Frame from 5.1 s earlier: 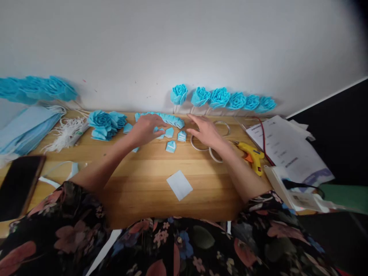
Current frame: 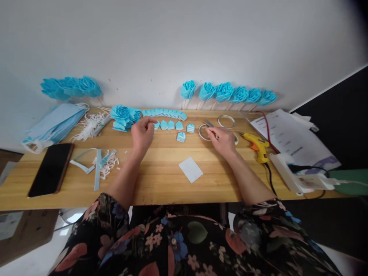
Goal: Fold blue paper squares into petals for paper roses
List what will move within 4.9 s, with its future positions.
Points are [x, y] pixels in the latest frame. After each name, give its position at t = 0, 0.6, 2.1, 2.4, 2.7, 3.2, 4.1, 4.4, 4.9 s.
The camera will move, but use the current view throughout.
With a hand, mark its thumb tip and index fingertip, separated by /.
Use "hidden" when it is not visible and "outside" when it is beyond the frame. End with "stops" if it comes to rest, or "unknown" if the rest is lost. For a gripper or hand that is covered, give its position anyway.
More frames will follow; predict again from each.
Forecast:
white-handled scissors: [222, 133] [222, 133] [222, 133] [220, 135] [243, 116] [261, 128] [215, 150] stops
thin white tape roll: [206, 133] [206, 133] [206, 133] [206, 133] [210, 131] [201, 121] [190, 123] [198, 127] [203, 129]
left hand: [149, 125]/[156, 124] [155, 127]/[162, 126] [192, 159]/[192, 156] [207, 147]/[208, 144] [209, 138]/[211, 139] [199, 125]/[194, 124] [183, 121]/[188, 128] [193, 133]/[195, 141] [198, 142]/[199, 147]
right hand: [208, 131]/[205, 131] [200, 138]/[196, 139] [221, 134]/[221, 128] [218, 136]/[219, 128] [241, 113]/[235, 109] [269, 130]/[245, 116] [224, 150]/[197, 152] [223, 150]/[197, 151] [227, 148]/[200, 155]

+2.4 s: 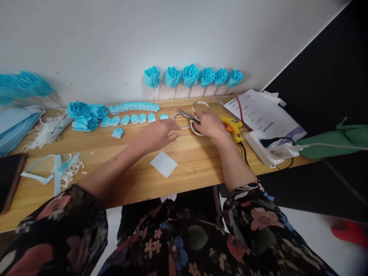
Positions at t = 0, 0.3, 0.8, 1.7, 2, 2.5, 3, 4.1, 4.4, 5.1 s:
white-handled scissors: [194, 121] [209, 96] [211, 99] [173, 132] [172, 133] [173, 132] [171, 140] [173, 132] stops
thin white tape roll: [182, 120] [184, 119] [162, 106] [151, 110] [160, 113] [165, 115] [157, 113] [162, 117] [162, 116] [163, 114]
left hand: [178, 134]/[180, 132] [183, 126]/[186, 127] [157, 109]/[155, 110] [138, 107]/[151, 115] [152, 119]/[160, 128] [160, 128]/[164, 134] [151, 118]/[156, 124] [154, 125]/[159, 135] [155, 126]/[160, 135] [157, 126]/[162, 131]
right hand: [193, 123]/[194, 115] [207, 94]/[202, 92] [220, 101]/[198, 91] [183, 131]/[161, 139] [182, 132]/[161, 139] [185, 128]/[163, 142] [180, 143]/[161, 146] [181, 132]/[162, 141] [181, 130]/[163, 140] [181, 133]/[164, 139]

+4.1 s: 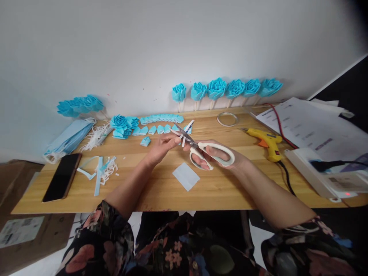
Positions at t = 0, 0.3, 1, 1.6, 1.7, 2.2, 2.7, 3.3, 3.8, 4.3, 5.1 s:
white-handled scissors: [200, 147] [200, 146] [202, 146] [198, 146] [197, 147] [199, 148] [199, 147] [204, 146] [269, 99] [269, 103] [213, 160]
thin white tape roll: [187, 130] [187, 129] [188, 127] [176, 125] [175, 125] [182, 129] [185, 130] [184, 126] hidden hidden [226, 120]
left hand: [180, 138]/[184, 148] [181, 138]/[184, 147] [182, 138]/[186, 143] [165, 121]/[168, 138] [163, 119]/[168, 138] [171, 125]/[180, 142] [177, 133]/[182, 146] [179, 133]/[178, 143] unknown
right hand: [208, 147]/[186, 154] [208, 145]/[187, 153] [207, 148]/[189, 152] [207, 147]/[189, 151] [206, 148]/[188, 153] [205, 146]/[188, 154] [206, 143]/[189, 154] [207, 148]/[187, 153] [291, 94]/[240, 95] [269, 96]/[238, 98] [221, 160]/[217, 167]

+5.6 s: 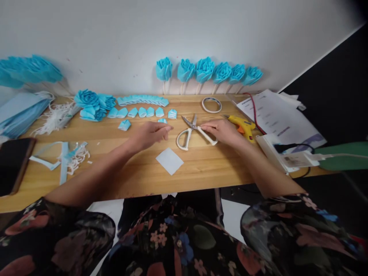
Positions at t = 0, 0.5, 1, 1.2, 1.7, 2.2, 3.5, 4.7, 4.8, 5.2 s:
white-handled scissors: [194, 130] [180, 130] stops
white and blue paper square: [170, 161] [169, 160] [159, 149] [154, 130] [146, 120] [149, 121] [155, 125] [157, 119] [157, 118] [149, 119]
left hand: [172, 128]/[168, 138] [160, 128]/[163, 132] [162, 149]/[161, 148] [158, 130]/[160, 132] [148, 117]/[156, 117] [155, 125]/[158, 121] [159, 131]/[162, 120] [156, 123]/[160, 127] [159, 125]/[161, 130] [153, 122]/[154, 126]
right hand: [203, 126]/[199, 128] [167, 150]/[168, 152] [156, 137]/[160, 142] [163, 117]/[152, 115] [168, 127]/[161, 122] [165, 126]/[166, 128] [161, 130]/[159, 122] [162, 129]/[160, 118] [161, 129]/[160, 119] [172, 120]/[165, 104]

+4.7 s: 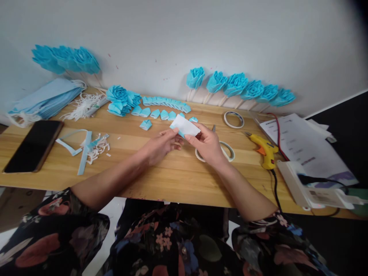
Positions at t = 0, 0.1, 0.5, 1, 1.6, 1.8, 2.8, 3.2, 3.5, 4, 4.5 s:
white and blue paper square: [185, 126] [185, 126] [178, 125] [177, 128] [181, 130] [179, 128] [179, 125] [179, 125] [179, 128] stops
right hand: [184, 136]/[184, 124] [184, 136]/[183, 125] [197, 130]/[194, 113] [185, 140]/[179, 141] [189, 133]/[186, 121] [192, 137]/[185, 121] [185, 136]/[184, 136] [186, 136]/[185, 133] [186, 140]/[178, 130] [185, 137]/[183, 137] [187, 135]/[188, 131]

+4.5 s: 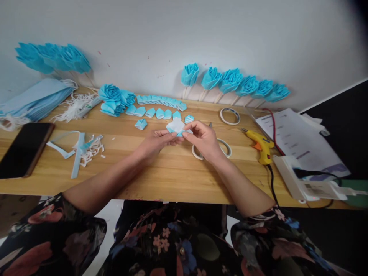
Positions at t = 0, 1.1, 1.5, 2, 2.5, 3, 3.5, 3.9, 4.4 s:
white and blue paper square: [176, 127] [182, 133] [182, 140] [180, 141] [179, 142] [178, 140] [178, 141] [185, 134] [184, 135]
left hand: [179, 133]/[180, 138] [178, 132]/[178, 140] [183, 137]/[178, 146] [180, 135]/[176, 145] [182, 133]/[177, 141] [178, 131]/[174, 141] [178, 133]/[176, 140] [182, 138]/[178, 143] [181, 137]/[178, 145]
right hand: [183, 133]/[184, 130] [180, 135]/[180, 123] [182, 133]/[183, 132] [187, 135]/[181, 139] [186, 137]/[179, 139] [179, 134]/[180, 140] [176, 139]/[179, 144] [182, 132]/[188, 140] [184, 130]/[187, 138]

